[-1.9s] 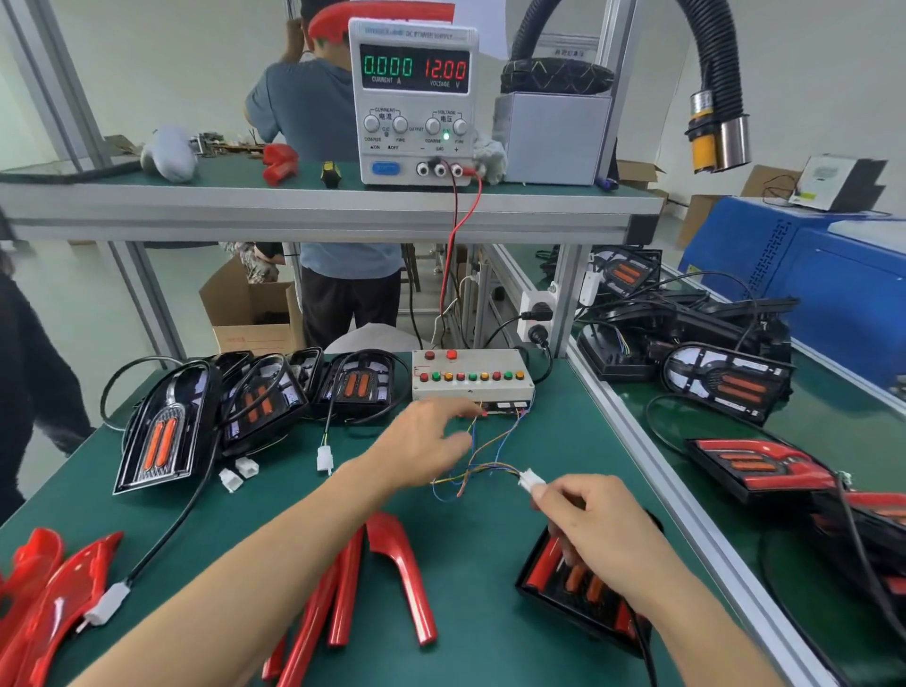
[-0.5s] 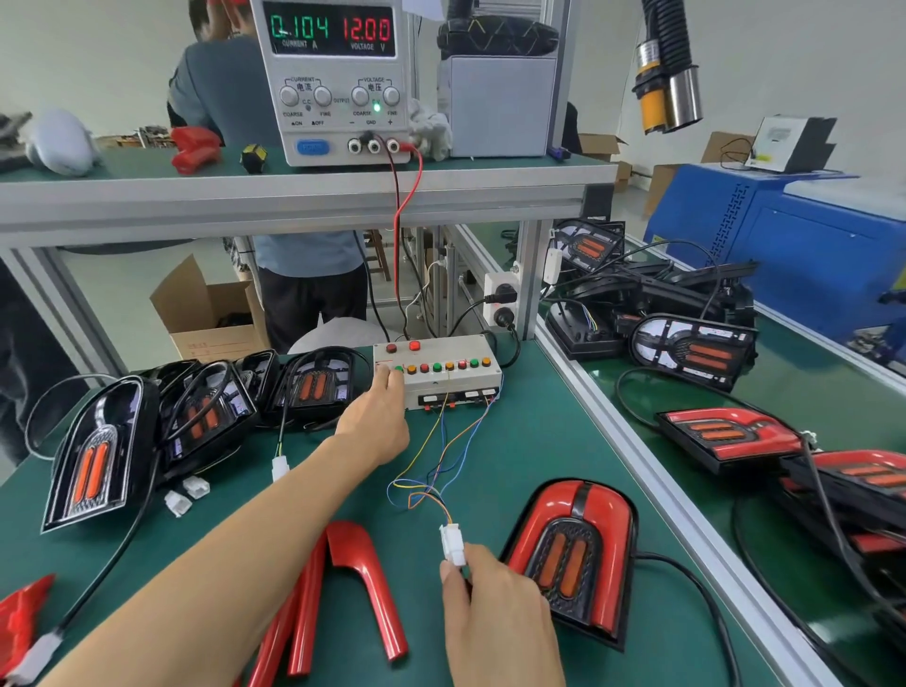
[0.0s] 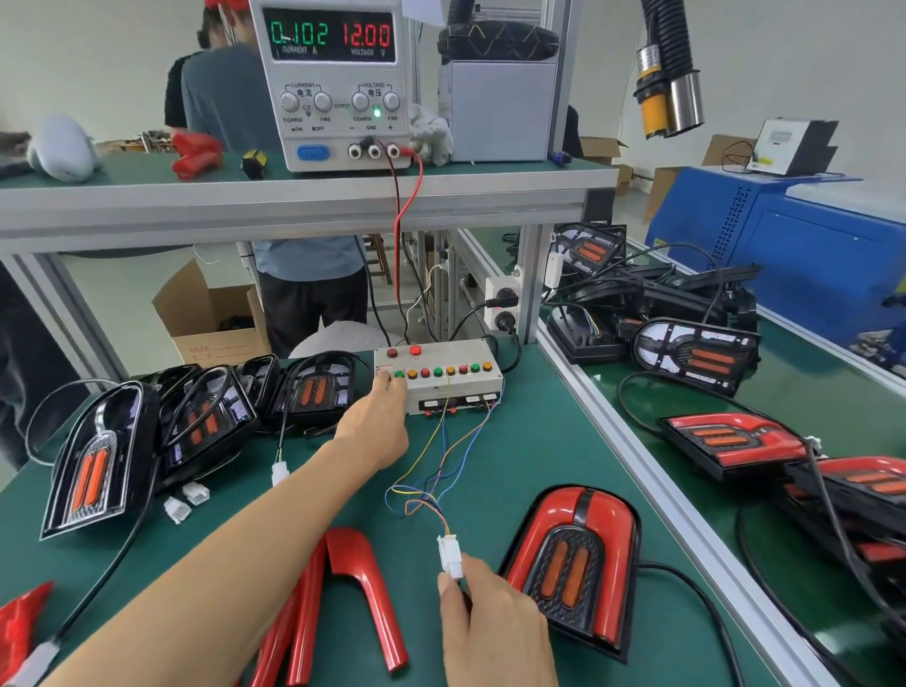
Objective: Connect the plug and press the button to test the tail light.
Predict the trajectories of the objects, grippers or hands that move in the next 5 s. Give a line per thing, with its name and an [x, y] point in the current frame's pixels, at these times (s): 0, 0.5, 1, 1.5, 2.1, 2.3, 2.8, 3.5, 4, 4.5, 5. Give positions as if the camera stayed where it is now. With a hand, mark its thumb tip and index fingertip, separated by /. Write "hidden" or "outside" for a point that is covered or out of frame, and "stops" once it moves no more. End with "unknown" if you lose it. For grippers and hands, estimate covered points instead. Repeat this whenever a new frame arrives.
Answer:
left hand: [390, 420]/[394, 377] [405, 421]/[411, 372] [406, 420]/[408, 379] [405, 420]/[410, 379] [415, 409]/[415, 374] [443, 406]/[451, 376] [460, 406]/[474, 360] [457, 407]/[473, 366] [455, 411]/[473, 364] [464, 402]/[478, 361] [482, 511]/[436, 536]
right hand: [442, 558]/[442, 532] [442, 557]/[438, 526] [443, 559]/[437, 528] [446, 561]/[441, 535] [445, 558]/[439, 527] [406, 608]/[423, 570] [399, 685]/[426, 617] [387, 647]/[414, 578] [398, 608]/[419, 551] outside/[428, 624] [451, 548]/[458, 555]

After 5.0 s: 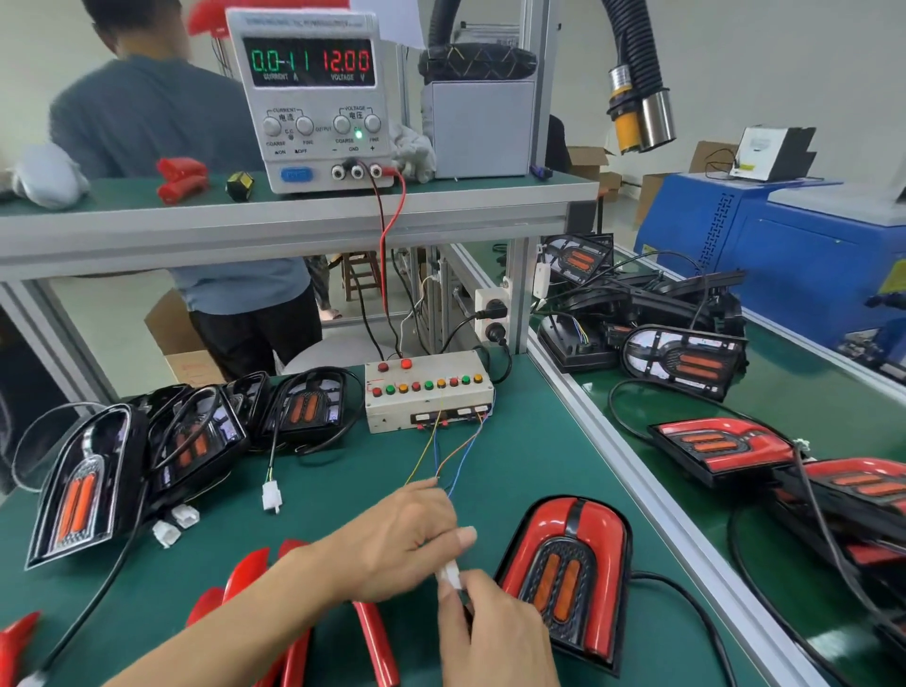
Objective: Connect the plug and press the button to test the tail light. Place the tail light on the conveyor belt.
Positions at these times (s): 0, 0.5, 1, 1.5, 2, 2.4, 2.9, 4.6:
red and black tail light with cable: [566, 575] [566, 575] [566, 575] [566, 575] [566, 575] [564, 576] [663, 644] [712, 427]
white test connector with coloured wires: [447, 571] [460, 560] [455, 555] [461, 557] stops
left hand: [471, 526]/[426, 553] [482, 514]/[436, 553] [482, 511]/[449, 539] [462, 551]/[449, 543] [533, 685]/[494, 651] outside [483, 587]/[479, 601] [589, 628]/[647, 644]
right hand: [441, 565]/[448, 571] [459, 560]/[471, 587] [454, 574]/[471, 587] [451, 670]/[457, 624] [610, 575]/[655, 644] [587, 569]/[629, 608] [673, 629]/[665, 648] [753, 410]/[827, 413]

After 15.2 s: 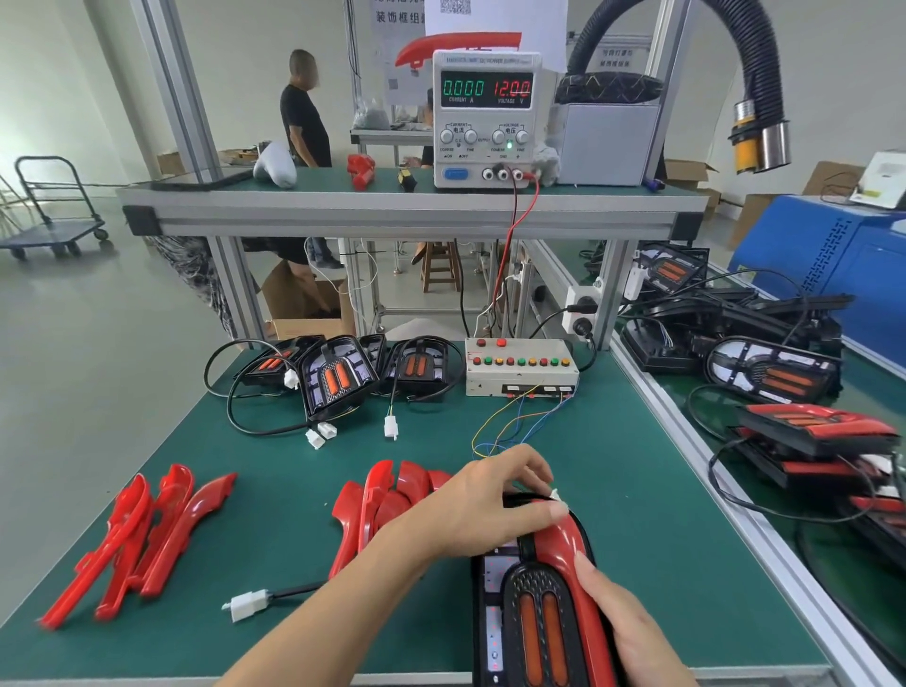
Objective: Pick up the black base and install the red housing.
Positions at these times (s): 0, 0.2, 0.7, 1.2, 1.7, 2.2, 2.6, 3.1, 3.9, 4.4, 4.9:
black tail light base with cable: hidden hidden [570, 588] [565, 548] [560, 537] [558, 533] [558, 533] [557, 538] [551, 548] stops
curved red housing: hidden hidden [600, 554] [579, 497] [564, 491] [556, 488] [555, 489] [557, 492] [546, 486] [548, 492] [548, 494]

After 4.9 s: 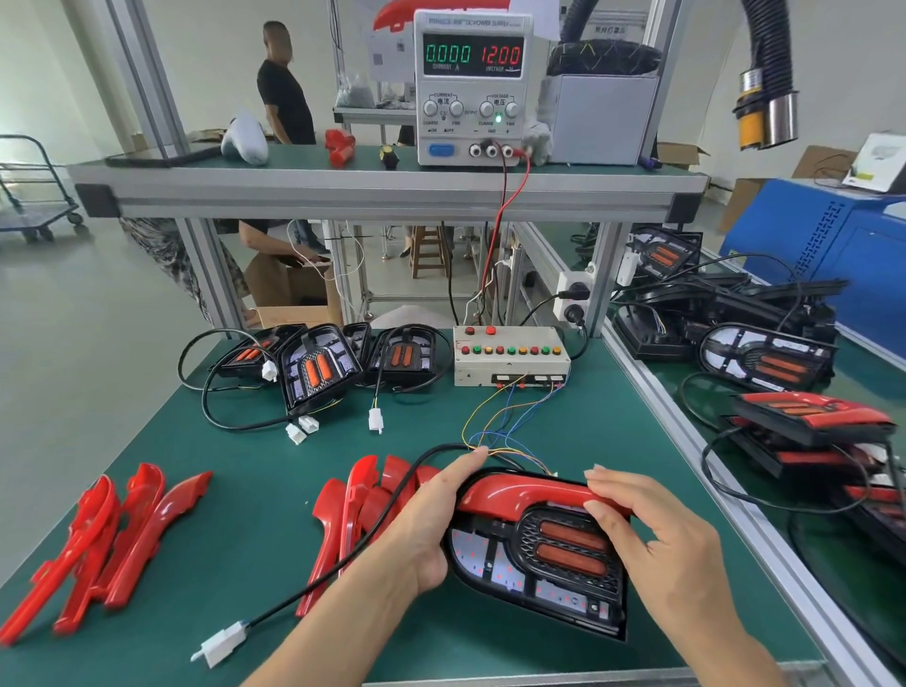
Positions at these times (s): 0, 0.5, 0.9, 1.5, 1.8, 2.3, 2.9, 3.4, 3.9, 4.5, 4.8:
black tail light base with cable: [539, 551] [546, 548] [546, 548] [542, 546] [539, 545] [542, 541] [546, 539] [550, 540] [565, 534] [570, 560] [571, 537]
curved red housing: [539, 492] [542, 490] [542, 493] [540, 493] [537, 493] [539, 490] [543, 491] [547, 490] [563, 482] [570, 500] [573, 475]
left hand: [501, 453]/[515, 485] [515, 482]/[518, 490] [515, 487]/[511, 493] [513, 489]/[509, 492] [521, 498]/[507, 492] [522, 496]/[507, 488] [519, 497]/[514, 480] [521, 489]/[518, 479] [529, 489]/[530, 472] [530, 477]/[535, 471] [447, 435]/[473, 454]
right hand: [595, 512]/[592, 490] [601, 513]/[598, 491] [595, 518]/[591, 500] [588, 513]/[581, 496] [584, 513]/[578, 494] [596, 494]/[588, 473] [605, 491]/[578, 488] [609, 489]/[582, 492] [625, 477]/[591, 484] [605, 520]/[580, 501] [616, 508]/[589, 506]

